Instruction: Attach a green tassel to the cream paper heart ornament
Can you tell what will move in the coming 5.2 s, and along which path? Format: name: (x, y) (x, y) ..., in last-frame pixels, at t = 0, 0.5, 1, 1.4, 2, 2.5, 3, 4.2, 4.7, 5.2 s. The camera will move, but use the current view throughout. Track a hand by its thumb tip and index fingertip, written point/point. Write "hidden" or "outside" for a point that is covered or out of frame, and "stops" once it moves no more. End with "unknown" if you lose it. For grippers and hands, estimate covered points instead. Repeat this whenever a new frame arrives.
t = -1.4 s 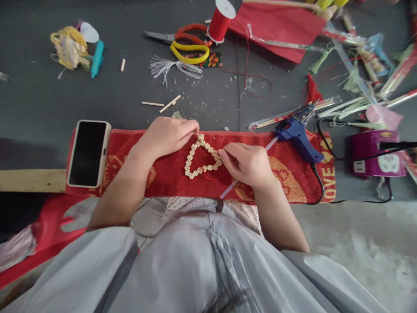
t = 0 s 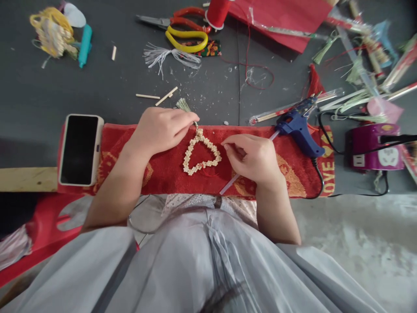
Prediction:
left hand: (188, 121)/(195, 120) (201, 156)/(202, 160) (201, 154)/(209, 154) (201, 153)/(211, 152) (199, 152)/(209, 153) (202, 153)/(212, 152) (203, 153)/(208, 153) unknown
right hand: (229, 148)/(222, 147) (220, 149)/(222, 154) (222, 149)/(224, 153) (223, 147)/(220, 148) (242, 135)/(237, 144) (223, 152)/(220, 155) (223, 158)/(221, 160) (235, 95)/(236, 99) (240, 111)/(244, 116) (235, 128)/(251, 138)

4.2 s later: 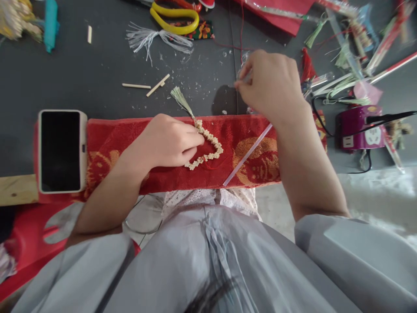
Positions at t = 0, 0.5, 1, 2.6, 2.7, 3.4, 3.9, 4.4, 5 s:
right hand: (232, 81)/(233, 86) (239, 99)/(243, 103) (235, 117)/(253, 126) (216, 134)/(209, 138) stops

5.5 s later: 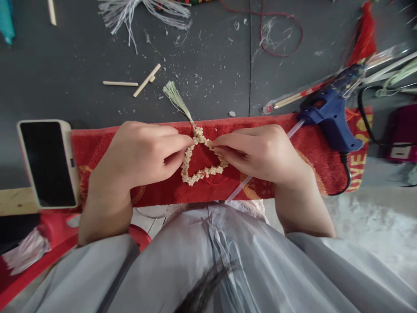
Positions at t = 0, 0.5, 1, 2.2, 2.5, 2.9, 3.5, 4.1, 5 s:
left hand: (180, 145)/(185, 149) (176, 139)/(182, 144) (173, 139)/(183, 143) (176, 136)/(178, 142) (162, 134)/(162, 143) (163, 116)/(160, 123) (171, 119)/(183, 118) (176, 128)/(189, 128) (178, 121)/(187, 114)
right hand: (221, 147)/(214, 148) (220, 147)/(212, 147) (221, 146)/(214, 148) (219, 147)/(214, 148) (220, 148)/(212, 148) (220, 148)/(212, 148) (221, 148)/(210, 147) (219, 147)/(209, 147) (246, 118)/(232, 100)

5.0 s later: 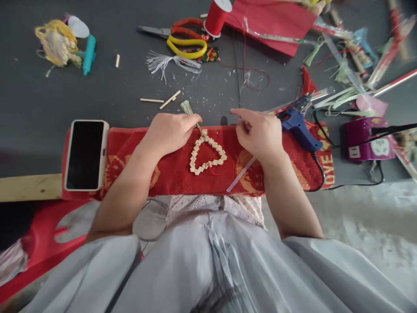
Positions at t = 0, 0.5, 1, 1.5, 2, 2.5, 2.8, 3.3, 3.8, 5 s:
cream paper heart ornament: (207, 154) (207, 154) (207, 154) (207, 154) (207, 154) (207, 154) (207, 154) (209, 153) (211, 153) (211, 142)
pale green tassel: (188, 109) (193, 118) (189, 112) stops
left hand: (190, 125)/(197, 122) (183, 116)/(191, 114) (146, 99)/(156, 101) (162, 106)/(161, 109) (172, 98)/(171, 106) (182, 156)/(185, 157) (185, 161)/(188, 161) (183, 160)/(187, 159) (186, 163)/(192, 153) (194, 152)/(198, 150)
right hand: (240, 125)/(229, 115) (221, 131)/(218, 132) (220, 91)/(229, 100) (223, 97)/(223, 101) (239, 129)/(237, 131) (221, 172)/(231, 173) (211, 177)/(221, 182) (225, 166)/(226, 170) (228, 159)/(227, 164) (230, 128)/(233, 142)

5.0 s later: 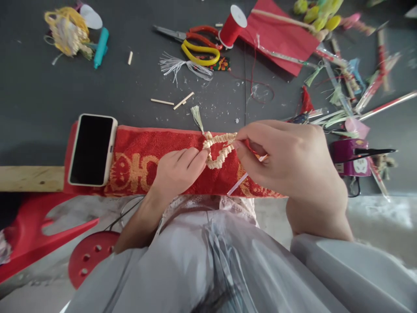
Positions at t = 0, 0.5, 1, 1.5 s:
left hand: (202, 157)/(205, 155) (200, 161)/(207, 159) (189, 143)/(199, 140) (200, 136)/(204, 139)
right hand: (243, 141)/(243, 152) (236, 150)/(241, 162) (237, 149)/(241, 161) (239, 146)/(244, 160)

